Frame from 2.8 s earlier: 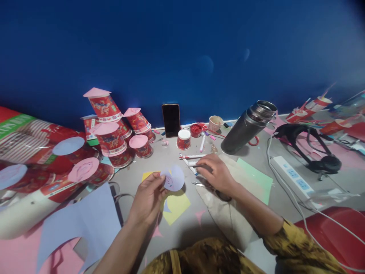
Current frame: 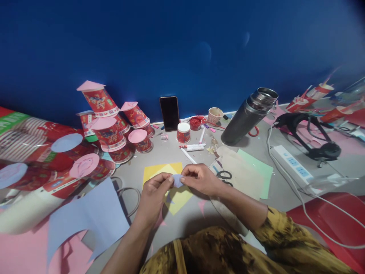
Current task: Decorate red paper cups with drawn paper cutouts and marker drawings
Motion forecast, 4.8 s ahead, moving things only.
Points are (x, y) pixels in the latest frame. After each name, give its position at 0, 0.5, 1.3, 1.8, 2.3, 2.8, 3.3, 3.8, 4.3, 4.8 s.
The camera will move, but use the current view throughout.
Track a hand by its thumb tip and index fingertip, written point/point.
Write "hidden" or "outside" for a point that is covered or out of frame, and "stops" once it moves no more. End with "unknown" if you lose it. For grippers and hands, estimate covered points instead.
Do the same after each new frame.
left hand: (174, 177)/(174, 182) (178, 180)/(176, 184) (175, 178)/(174, 185) (179, 182)/(175, 186) (180, 182)/(176, 187) (182, 183)/(179, 187) (178, 179)/(175, 186) (180, 181)/(177, 187) (168, 172)/(172, 182) (179, 179)/(175, 187)

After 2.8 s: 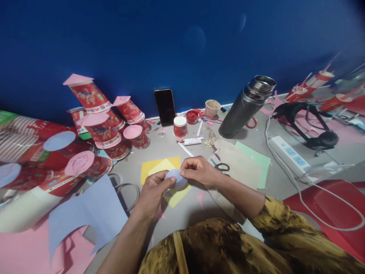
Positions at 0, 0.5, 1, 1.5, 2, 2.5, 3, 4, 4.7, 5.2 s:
light blue paper circle with drawing: (176, 179) (177, 179) (177, 182) (176, 180) (177, 180) (177, 178) (179, 176) (177, 172) (176, 168) (175, 167)
left hand: (178, 177)/(176, 181) (174, 173)/(172, 180) (177, 175)/(174, 181) (164, 166)/(169, 176) (175, 173)/(172, 181) (179, 175)/(176, 180) (173, 171)/(170, 177) (171, 169)/(171, 174) (170, 170)/(168, 173) (161, 167)/(166, 171)
right hand: (178, 175)/(183, 176) (176, 178)/(184, 177) (176, 178)/(183, 178) (180, 174)/(186, 175) (178, 175)/(184, 177) (179, 172)/(185, 175) (181, 168)/(187, 172) (183, 168)/(188, 171) (183, 163)/(187, 168) (183, 162)/(187, 167)

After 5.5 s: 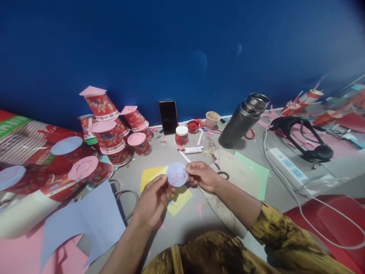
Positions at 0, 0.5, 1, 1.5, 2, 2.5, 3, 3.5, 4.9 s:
light blue paper circle with drawing: (177, 174) (175, 170) (174, 175) (175, 178) (173, 173) (175, 177) (177, 175) (178, 174) (167, 172)
left hand: (170, 176)/(168, 181) (173, 177)/(168, 179) (175, 178)/(172, 176) (171, 175)/(174, 174) (171, 176)/(169, 174) (168, 176)/(166, 179) (168, 176)/(168, 178) (161, 173)/(159, 181) (168, 176)/(167, 175)
right hand: (184, 170)/(188, 175) (182, 178)/(183, 176) (184, 175)/(185, 177) (184, 178)/(187, 179) (184, 181)/(184, 178) (184, 178)/(187, 178) (185, 174)/(188, 175) (187, 175)/(188, 175) (191, 143)/(193, 135)

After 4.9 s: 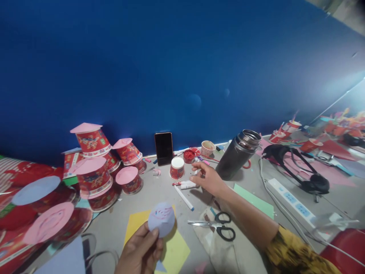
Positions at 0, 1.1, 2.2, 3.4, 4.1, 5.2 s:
light blue paper circle with drawing: (161, 219) (156, 238) stops
white glue stick: (189, 185) (189, 185) (189, 185) (186, 264) outside outside
red paper cup with white base: (177, 167) (192, 208) outside outside outside outside
left hand: (163, 228)/(161, 223) (145, 246)/(132, 227) outside/(162, 257) outside/(180, 263) outside/(173, 257) outside/(181, 258)
right hand: (189, 179)/(191, 167) (199, 209)/(198, 192) (195, 186)/(193, 184) (186, 263)/(184, 263) outside outside

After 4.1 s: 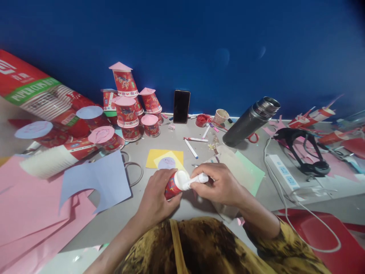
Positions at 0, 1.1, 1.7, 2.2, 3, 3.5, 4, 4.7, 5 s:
white glue stick: (197, 180) (194, 178) (200, 164) (197, 176) (194, 179) (204, 160) (197, 140) stops
red paper cup with white base: (176, 185) (178, 188) (179, 187) (176, 181) (176, 183) (180, 188) (162, 180) (150, 183) (149, 186)
left hand: (178, 190)/(179, 173) (178, 193)/(184, 175) (173, 192)/(180, 172) (177, 185)/(178, 169) (177, 189)/(177, 172) (187, 198)/(186, 181) (168, 185)/(160, 170) (158, 187)/(150, 174) (156, 189)/(149, 176)
right hand: (195, 181)/(193, 182) (190, 182)/(188, 181) (198, 164)/(198, 166) (197, 176)/(195, 177) (191, 180)/(190, 181) (204, 160)/(201, 159) (199, 143)/(199, 141) (171, 174)/(170, 156) (168, 178)/(164, 158)

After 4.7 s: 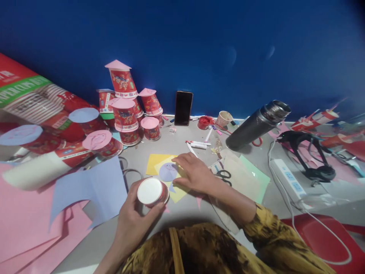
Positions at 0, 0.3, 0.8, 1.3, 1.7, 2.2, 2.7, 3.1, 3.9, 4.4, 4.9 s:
light blue paper circle with drawing: (168, 172) (167, 173) (169, 166) (171, 165) (167, 176) (166, 179) stops
red paper cup with white base: (152, 194) (150, 197) (153, 196) (164, 184) (163, 189) (165, 192) (168, 193) stops
left hand: (160, 198)/(151, 183) (159, 201)/(150, 186) (160, 201)/(153, 184) (169, 190)/(164, 173) (173, 186)/(168, 173) (174, 187)/(167, 172) (154, 193)/(151, 176) (158, 181)/(156, 196) (158, 180)/(154, 193) (154, 175)/(151, 168) (161, 166)/(154, 163)
right hand: (174, 182)/(173, 162) (170, 185)/(166, 163) (170, 174)/(168, 161) (176, 175)/(170, 161) (174, 185)/(167, 169) (172, 169)/(173, 163) (172, 170)/(174, 164) (172, 171)/(172, 165) (171, 169)/(172, 165) (166, 191)/(164, 166) (166, 188)/(163, 170)

